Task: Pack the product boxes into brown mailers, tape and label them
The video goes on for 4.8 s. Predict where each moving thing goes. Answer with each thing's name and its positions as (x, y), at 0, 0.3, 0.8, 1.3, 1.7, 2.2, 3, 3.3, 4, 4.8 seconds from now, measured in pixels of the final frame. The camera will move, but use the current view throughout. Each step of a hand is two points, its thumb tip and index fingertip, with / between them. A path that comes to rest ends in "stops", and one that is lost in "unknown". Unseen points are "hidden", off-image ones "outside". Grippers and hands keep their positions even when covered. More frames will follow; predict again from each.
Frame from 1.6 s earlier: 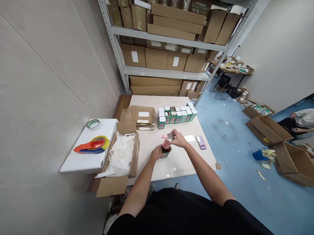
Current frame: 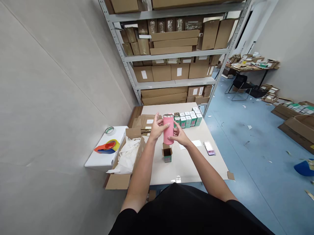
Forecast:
pink tumbler with silver top: (168, 129) (167, 131) (167, 131) (167, 130) (168, 130) (167, 130) (166, 133) (166, 138) (165, 147) (167, 152)
left hand: (170, 124)/(158, 111) (169, 124)/(158, 112) (168, 125)/(159, 114) (169, 126)/(157, 114) (169, 125)/(152, 113) (170, 125)/(153, 115) (166, 129)/(157, 118) (165, 134)/(163, 124) (163, 147)/(165, 140) (166, 151)/(166, 147)
right hand: (168, 138)/(172, 121) (166, 139)/(170, 121) (166, 140)/(171, 123) (165, 141)/(175, 124) (166, 141)/(176, 124) (166, 140)/(177, 123) (166, 144)/(175, 126) (166, 149)/(173, 131) (171, 152)/(172, 152) (171, 151)/(172, 154)

